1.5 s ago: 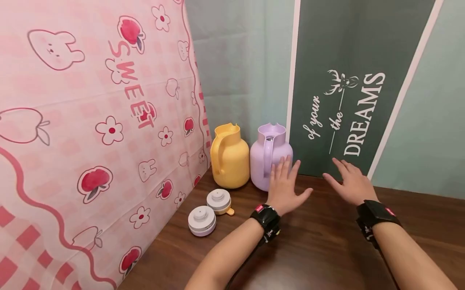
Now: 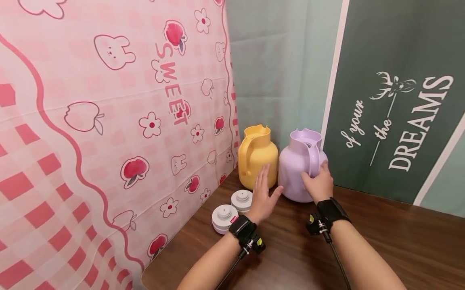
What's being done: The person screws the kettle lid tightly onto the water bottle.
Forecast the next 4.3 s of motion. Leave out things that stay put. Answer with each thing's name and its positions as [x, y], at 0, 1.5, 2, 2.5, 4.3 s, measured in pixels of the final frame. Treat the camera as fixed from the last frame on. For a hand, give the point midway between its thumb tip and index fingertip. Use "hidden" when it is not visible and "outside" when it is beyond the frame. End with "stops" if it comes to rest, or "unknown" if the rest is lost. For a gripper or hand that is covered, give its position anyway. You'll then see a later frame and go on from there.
purple kettle: [302, 166] [329, 226] [343, 241] [348, 245] [347, 245]
left hand: [281, 175] [309, 205] [320, 228] [318, 235] [228, 221]
right hand: [316, 170] [386, 244] unknown

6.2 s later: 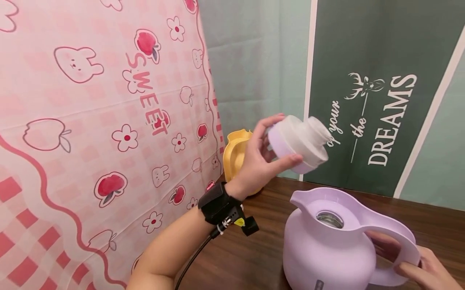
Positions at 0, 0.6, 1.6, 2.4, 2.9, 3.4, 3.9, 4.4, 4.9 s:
purple and white kettle lid: [299, 144] [343, 183] [342, 205] [342, 207] [341, 208] [339, 206] [338, 207] stops
left hand: [298, 135] [360, 171] [369, 211] [370, 220] [370, 218] [358, 209] [356, 212] [360, 215] [354, 212]
right hand: [402, 261] [399, 259] [398, 260] [399, 261] [401, 262] [401, 263] [390, 252] [381, 248] [381, 248]

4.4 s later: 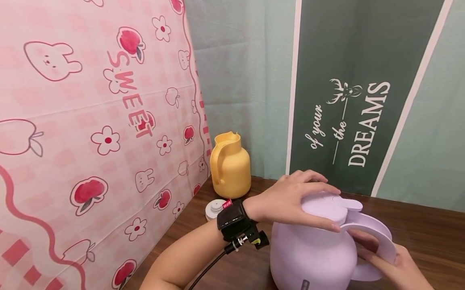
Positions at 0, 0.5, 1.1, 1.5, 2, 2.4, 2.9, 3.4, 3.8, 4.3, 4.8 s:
left hand: [344, 214] [339, 211] [332, 211] [332, 209] [326, 211] [331, 219] [321, 208] [330, 212] [336, 216] [336, 214] [327, 212]

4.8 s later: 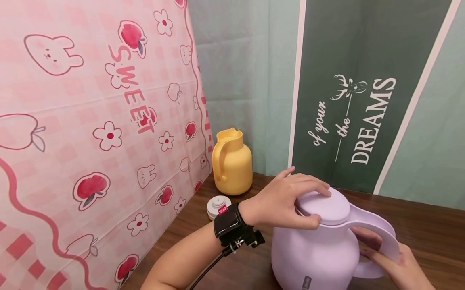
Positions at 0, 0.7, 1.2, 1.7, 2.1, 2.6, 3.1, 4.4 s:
left hand: [331, 210] [335, 214] [339, 215] [336, 215] [337, 215] [338, 212] [338, 210] [335, 209]

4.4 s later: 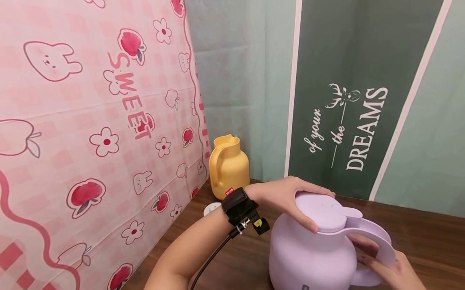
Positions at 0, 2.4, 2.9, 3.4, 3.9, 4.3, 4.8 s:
purple kettle: [314, 251] [316, 229] [316, 211] [314, 199] [313, 186] [312, 179] [312, 175]
purple and white kettle lid: [321, 211] [318, 152] stops
left hand: [331, 215] [302, 272] [310, 249] [311, 220] [311, 205] [310, 196] [310, 191]
right hand: [361, 249] [321, 273] [325, 238] [325, 224] [324, 206] [322, 198] [322, 193]

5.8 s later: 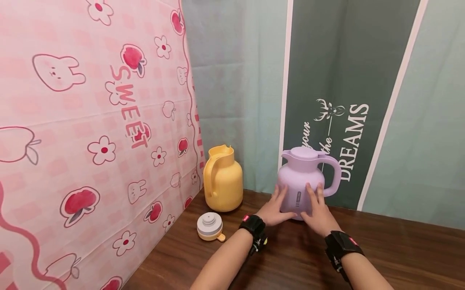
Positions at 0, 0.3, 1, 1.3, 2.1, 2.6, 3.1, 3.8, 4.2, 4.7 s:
yellow kettle: [223, 179] [223, 179] [223, 179] [223, 179] [224, 180] [226, 181] [232, 187] [249, 201] [260, 212] [275, 228]
left hand: [297, 200] [282, 196] [211, 171] [210, 174] [219, 178] [222, 182] [228, 188] [237, 203] [243, 206] [252, 217]
right hand: [311, 200] [310, 203] [284, 197] [273, 198] [257, 204] [259, 208] [268, 208] [285, 208] [295, 212] [307, 227]

